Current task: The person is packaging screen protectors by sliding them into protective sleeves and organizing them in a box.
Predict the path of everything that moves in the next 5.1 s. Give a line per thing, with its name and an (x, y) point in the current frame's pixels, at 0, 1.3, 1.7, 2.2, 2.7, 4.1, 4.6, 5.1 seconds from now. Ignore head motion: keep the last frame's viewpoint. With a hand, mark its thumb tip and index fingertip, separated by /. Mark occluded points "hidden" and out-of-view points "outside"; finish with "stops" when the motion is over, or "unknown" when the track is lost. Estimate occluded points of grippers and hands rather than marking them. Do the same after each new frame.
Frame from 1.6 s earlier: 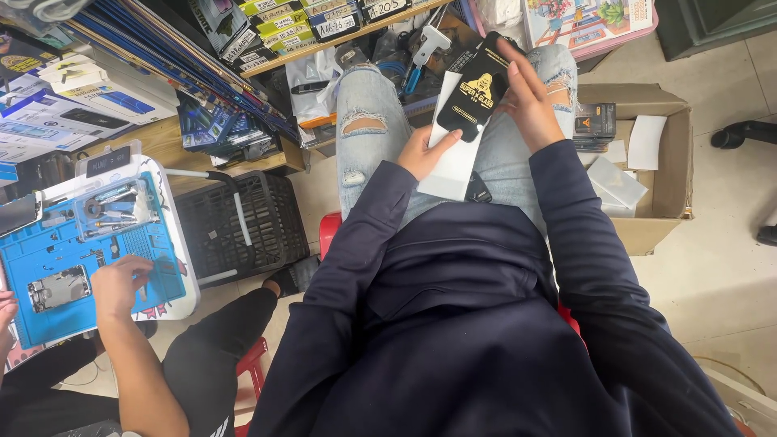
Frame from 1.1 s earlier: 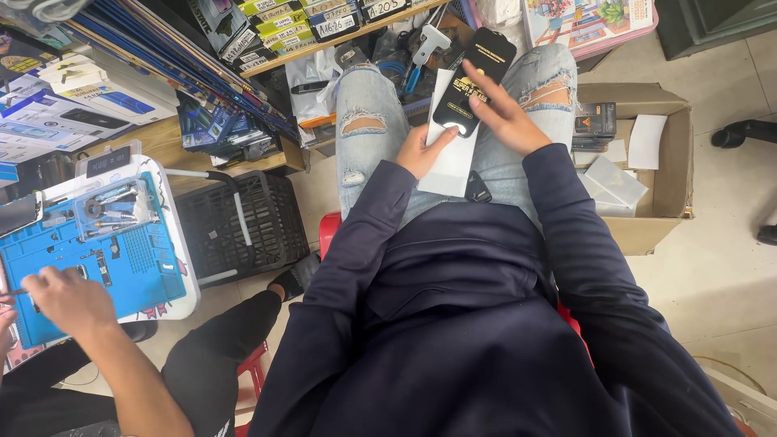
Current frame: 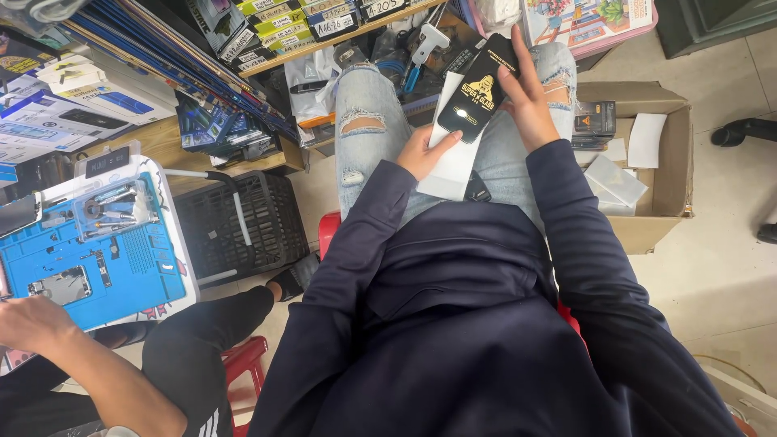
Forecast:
black screen protector with gold print: (478, 89) (481, 87) (480, 89) (469, 80) (475, 85) (466, 75) (477, 87) (459, 74)
right hand: (501, 67)/(514, 28) (498, 70)/(470, 79) (499, 72)/(496, 39) (461, 100)/(437, 112) (516, 59)/(472, 75) (509, 67)/(476, 69) (498, 71)/(489, 41) (455, 114)/(433, 103)

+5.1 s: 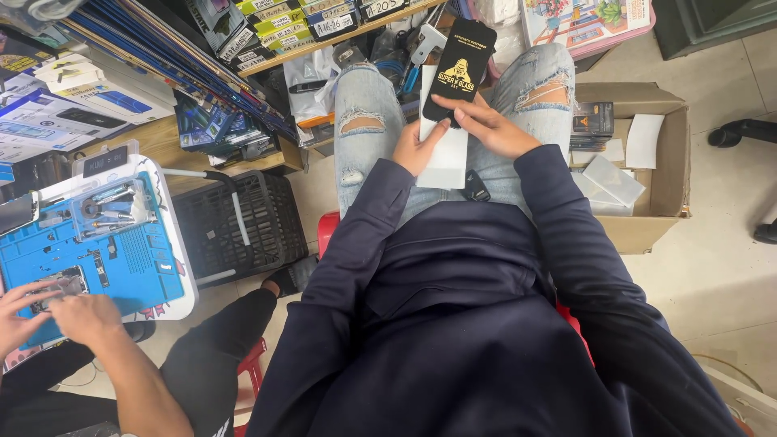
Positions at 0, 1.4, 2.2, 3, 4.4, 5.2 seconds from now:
black screen protector with gold print: (459, 73) (452, 68) (471, 79) (466, 78) (467, 91) (513, 52)
left hand: (454, 123)/(449, 138) (443, 119)/(445, 126) (453, 127)/(459, 130) (452, 127)/(455, 132) (442, 112)/(454, 108) (453, 125)/(461, 122)
right hand: (455, 113)/(433, 102) (460, 109)/(437, 96) (502, 66)/(500, 36) (455, 114)/(438, 87) (471, 98)/(464, 92) (510, 64)/(521, 47)

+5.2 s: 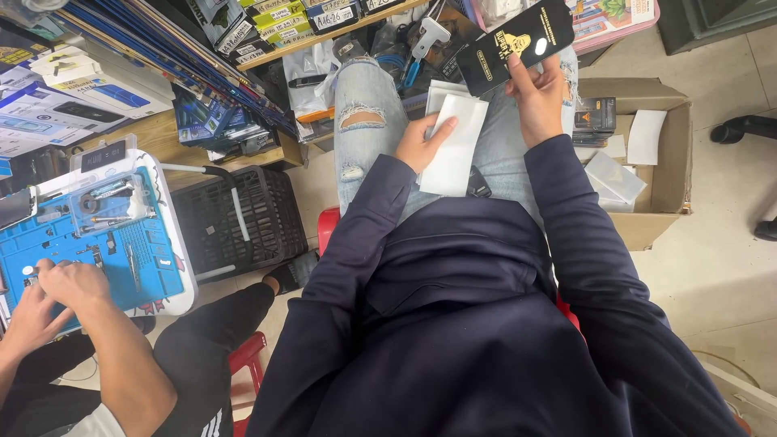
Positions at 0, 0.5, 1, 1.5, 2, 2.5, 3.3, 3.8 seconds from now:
black screen protector with gold print: (515, 46) (503, 51) (503, 52) (496, 58) (483, 76) (474, 88) (461, 93) hidden
white protective sleeve: (454, 144) (454, 145) (455, 145) (454, 145) (454, 146) (454, 146) (449, 144) (462, 121)
right hand: (511, 58)/(523, 42) (500, 65)/(502, 50) (505, 65)/(506, 69) (499, 69)/(497, 70) (495, 71)/(505, 56) (489, 80)/(494, 51) (465, 104)/(460, 93) (490, 74)/(490, 66)

